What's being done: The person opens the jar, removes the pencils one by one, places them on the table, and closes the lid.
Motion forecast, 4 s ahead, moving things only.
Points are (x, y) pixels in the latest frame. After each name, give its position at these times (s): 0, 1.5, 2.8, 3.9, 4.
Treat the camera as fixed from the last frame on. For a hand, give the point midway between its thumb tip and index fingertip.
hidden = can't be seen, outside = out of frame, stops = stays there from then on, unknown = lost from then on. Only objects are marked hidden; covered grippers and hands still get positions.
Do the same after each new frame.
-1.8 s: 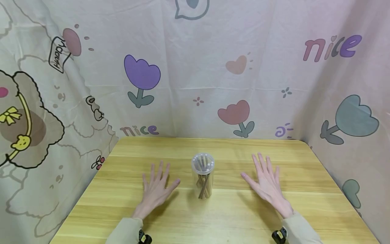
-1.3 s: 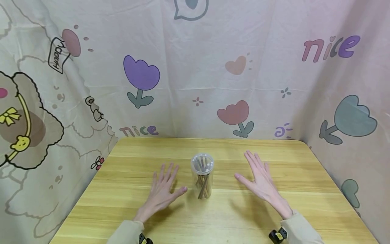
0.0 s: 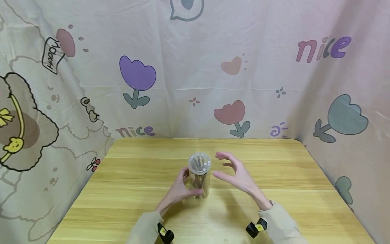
right hand: (210, 164) (194, 163) stops

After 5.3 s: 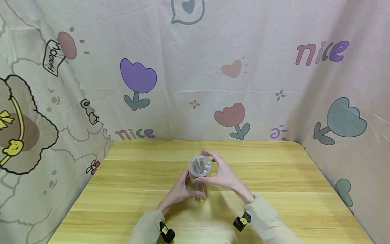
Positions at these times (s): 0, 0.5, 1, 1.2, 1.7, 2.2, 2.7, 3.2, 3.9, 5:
clear round plastic lid: (200, 164) (200, 164) (200, 165) (200, 165) (200, 165) (200, 165) (200, 164) (200, 163) (208, 161) (224, 175)
right hand: (194, 167) (193, 166) (192, 166) (192, 166) (192, 167) (193, 167) (191, 166) (193, 165) (202, 162) (217, 177)

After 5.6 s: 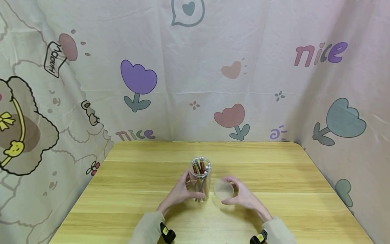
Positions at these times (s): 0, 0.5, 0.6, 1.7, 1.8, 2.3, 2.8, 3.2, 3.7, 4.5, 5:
clear round plastic lid: (224, 190) (222, 197) (222, 197) (221, 200) stops
right hand: (217, 193) (216, 200) (215, 200) (213, 204) (214, 202) (217, 191) (220, 175) (217, 169) (207, 168) (200, 171) (200, 168)

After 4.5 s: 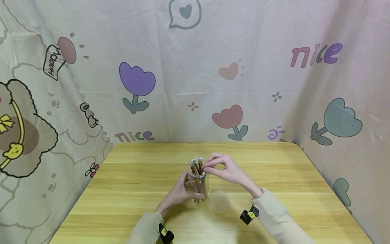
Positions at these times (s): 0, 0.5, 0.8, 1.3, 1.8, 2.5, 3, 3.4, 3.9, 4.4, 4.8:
red pencil with white eraser: (199, 180) (199, 180) (199, 180) (199, 180) (199, 179) (199, 176) (201, 169) (201, 165) (208, 156) (218, 152) (226, 146)
right hand: (199, 172) (198, 169) (197, 168) (196, 167) (194, 166) (196, 158) (202, 151) (204, 149) (214, 147) (229, 140) (241, 135)

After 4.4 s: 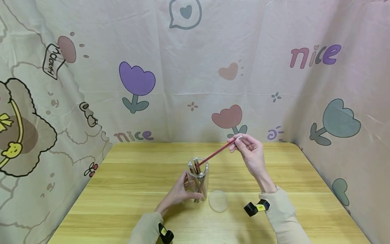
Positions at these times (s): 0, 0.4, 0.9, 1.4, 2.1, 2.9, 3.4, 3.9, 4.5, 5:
red pencil with white eraser: (218, 152) (226, 146) (235, 142) (238, 152) (238, 172) (237, 182) (236, 186) (236, 188) stops
right hand: (229, 140) (241, 135) (253, 132) (249, 138) (239, 153) (232, 161) (229, 166) (229, 169) (226, 173) (226, 174)

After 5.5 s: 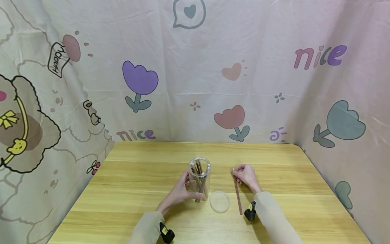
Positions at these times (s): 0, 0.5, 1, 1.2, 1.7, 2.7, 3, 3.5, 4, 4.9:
right hand: (228, 174) (228, 174) (228, 173) (229, 171) (225, 161) (208, 161) (204, 165) (203, 167) (201, 166) (203, 162)

